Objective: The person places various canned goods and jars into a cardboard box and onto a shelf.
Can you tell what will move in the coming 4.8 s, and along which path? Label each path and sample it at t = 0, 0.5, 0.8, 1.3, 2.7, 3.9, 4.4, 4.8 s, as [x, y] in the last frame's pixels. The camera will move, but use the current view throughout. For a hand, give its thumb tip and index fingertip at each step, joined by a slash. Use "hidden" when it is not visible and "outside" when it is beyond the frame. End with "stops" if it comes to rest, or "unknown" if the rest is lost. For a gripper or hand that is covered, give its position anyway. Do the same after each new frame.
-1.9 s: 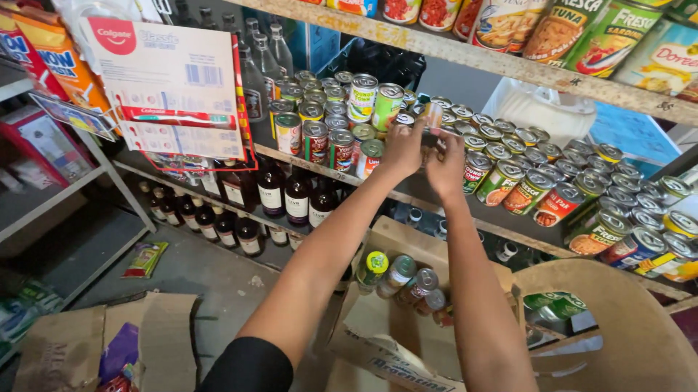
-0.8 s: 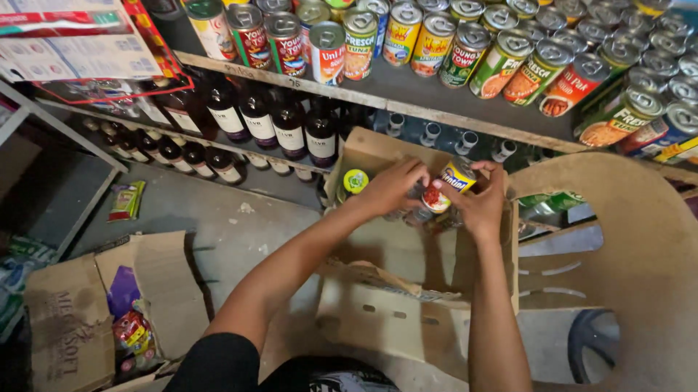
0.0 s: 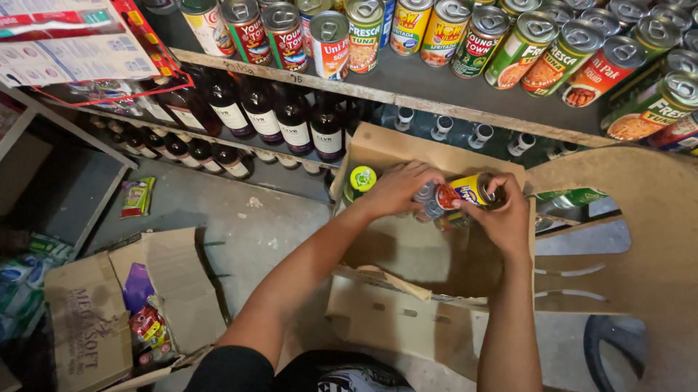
yellow and red Argentina can: [466, 192] [466, 200] [458, 202] [457, 198] [491, 210] stops
dark green Youngs Town sardine can: [470, 261] [470, 261] [470, 261] [470, 261] [470, 261] [467, 267] [445, 251] [439, 242]
left hand: [421, 212]/[442, 183] [426, 214]/[445, 191] [430, 213]/[455, 182] [422, 210]/[455, 196] [427, 215]/[453, 195] [447, 295]/[456, 285] [422, 252]/[437, 254] [424, 243]/[428, 238]
right hand: [458, 202]/[491, 192] [454, 214]/[475, 193] [446, 217]/[463, 198] [460, 217]/[467, 202] [462, 221]/[489, 197] [477, 265]/[471, 254] [455, 277]/[446, 266] [459, 289]/[436, 256]

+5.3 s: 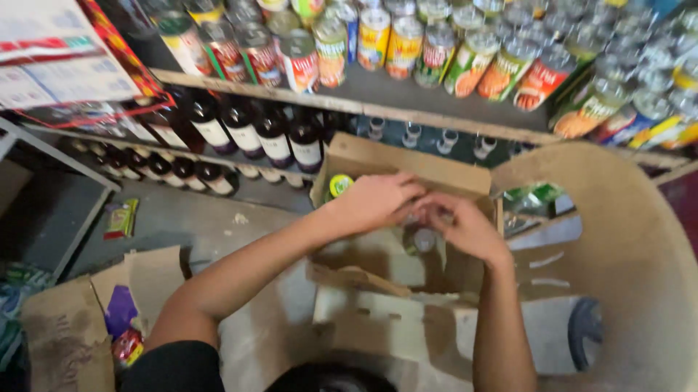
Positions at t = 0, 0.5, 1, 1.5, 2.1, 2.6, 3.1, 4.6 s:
yellow and red Argentina can: [448, 230] [448, 230] [448, 230] [448, 230] [448, 230] [448, 230] [429, 210] [429, 210]
green Fresca tuna can: [471, 63] [461, 44] [469, 59] [411, 205] [390, 242] [391, 235] [391, 216] [391, 216]
left hand: [418, 214]/[422, 199] [425, 91]/[439, 37] [452, 80]/[469, 22] [421, 220]/[435, 170] [384, 286]/[381, 286] [393, 287]/[401, 271] [386, 291]/[403, 274] [406, 203]/[420, 194]
right hand: [427, 215]/[418, 211] [455, 71]/[459, 44] [455, 84]/[460, 67] [413, 219]/[430, 184] [402, 266]/[398, 230] [415, 256]/[407, 239] [442, 234]/[440, 204] [440, 172]/[429, 151]

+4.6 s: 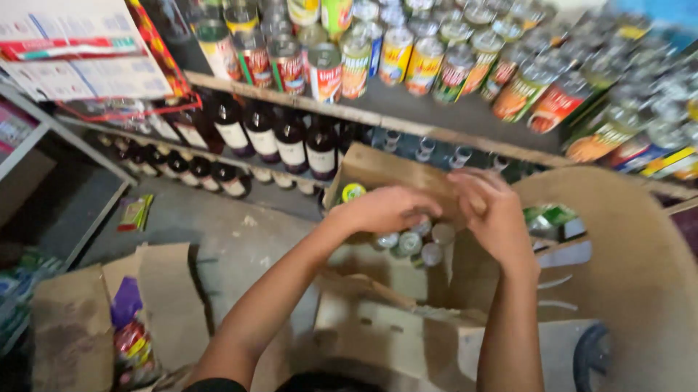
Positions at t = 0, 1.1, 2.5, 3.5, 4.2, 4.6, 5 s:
green and orange Fresca tuna can: [521, 90] [520, 107] [368, 241] [365, 224] stops
dark green Youngs Town sardine can: [453, 74] [453, 74] [453, 74] [465, 69] [478, 100] [444, 159] [367, 233]
left hand: [422, 226]/[437, 218] [512, 137]/[516, 74] [376, 291]/[382, 286] [445, 96]/[467, 46] [456, 107]/[481, 74] [431, 178]/[426, 146] [349, 245]/[349, 235]
right hand: [460, 199]/[451, 176] [520, 135]/[533, 123] [388, 257]/[377, 248] [483, 108]/[480, 57] [463, 117]/[480, 107] [440, 181]/[454, 136] [368, 254]/[361, 224]

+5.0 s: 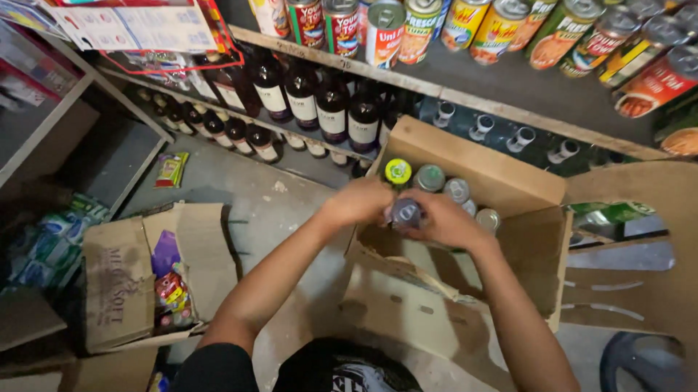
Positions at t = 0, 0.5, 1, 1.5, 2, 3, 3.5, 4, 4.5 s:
dark green Youngs Town sardine can: [405, 213] [397, 211] [389, 208] [380, 205] stops
green Fresca tuna can: [564, 33] [564, 33] [564, 33] [564, 33] [563, 32] [515, 196] [484, 202] [472, 206] [481, 201]
left hand: [381, 223]/[382, 213] [371, 236]/[370, 231] [385, 207]/[385, 205] [513, 71]/[541, 16] [528, 77]/[552, 0] [498, 225]/[523, 178] [465, 208]/[480, 195] [455, 204]/[475, 192] [480, 166]/[497, 142]
right hand: [403, 235]/[398, 203] [395, 221]/[389, 207] [435, 204]/[421, 189] [554, 79]/[569, 22] [551, 58]/[558, 39] [494, 209]/[522, 187] [470, 211]/[481, 194] [489, 205]/[495, 195] [513, 155]/[512, 141]

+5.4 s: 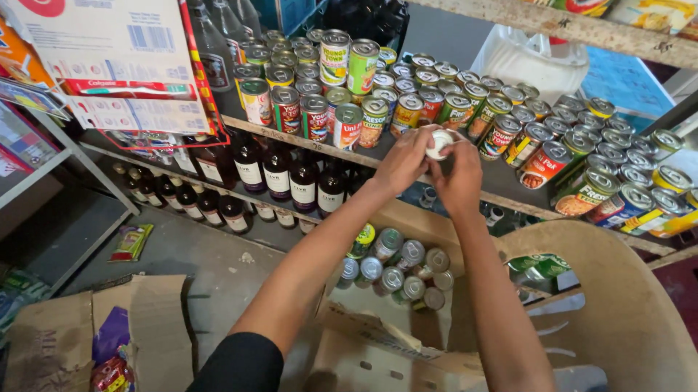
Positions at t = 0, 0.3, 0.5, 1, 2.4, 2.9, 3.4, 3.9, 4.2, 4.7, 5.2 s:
yellow afritada can: [438, 145] [475, 185] [479, 235] [475, 271] hidden hidden hidden hidden hidden [471, 294] [471, 294]
yellow can with blue band: [406, 115] [406, 115] [406, 115] [406, 115] [406, 115] [406, 115] [390, 120] [432, 165] [465, 248] [457, 292] [459, 309]
left hand: [427, 163]/[438, 129] [464, 204]/[468, 164] [469, 261]/[487, 215] [436, 275]/[464, 251] [438, 270]/[456, 246] [391, 156]/[400, 122] [387, 152]/[386, 105] [427, 181]/[429, 142] [437, 260]/[447, 221] [434, 311]/[447, 276] [412, 342]/[433, 332]
right hand: [432, 163]/[445, 152] [464, 198]/[503, 181] [472, 250]/[510, 227] [463, 280]/[487, 268] [452, 274]/[461, 249] [403, 161]/[408, 127] [397, 137]/[400, 121] [427, 182]/[431, 174] [441, 258]/[459, 230] [434, 306]/[456, 282] [446, 323]/[466, 299]

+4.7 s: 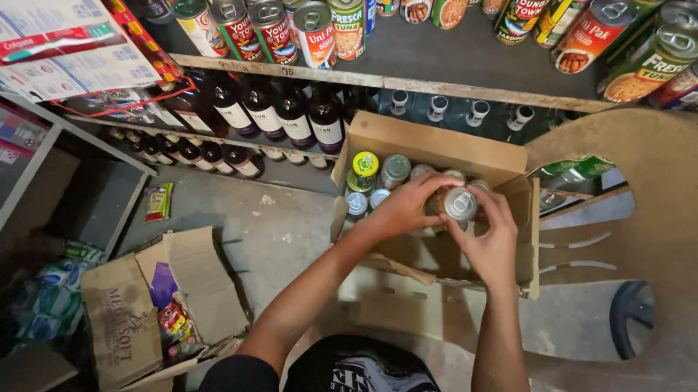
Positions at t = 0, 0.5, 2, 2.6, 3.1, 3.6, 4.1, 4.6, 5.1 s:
yellow can with blue band: [455, 204] [468, 218] [464, 223] [467, 226] [466, 225] [471, 224] [464, 220] stops
left hand: [447, 222]/[459, 183] [432, 253]/[452, 241] [424, 244]/[449, 226] [423, 242]/[443, 228] [421, 242]/[440, 228] [420, 246]/[444, 231] [419, 246]/[443, 230] [438, 221]/[451, 220] [492, 87]/[513, 70]
right hand: [446, 217]/[469, 187] [464, 231]/[485, 203] [460, 237]/[475, 202] [460, 235]/[484, 206] [461, 236]/[481, 210] [467, 235]/[485, 207] [464, 237]/[483, 211] [478, 224]/[512, 198] [561, 73]/[597, 27]

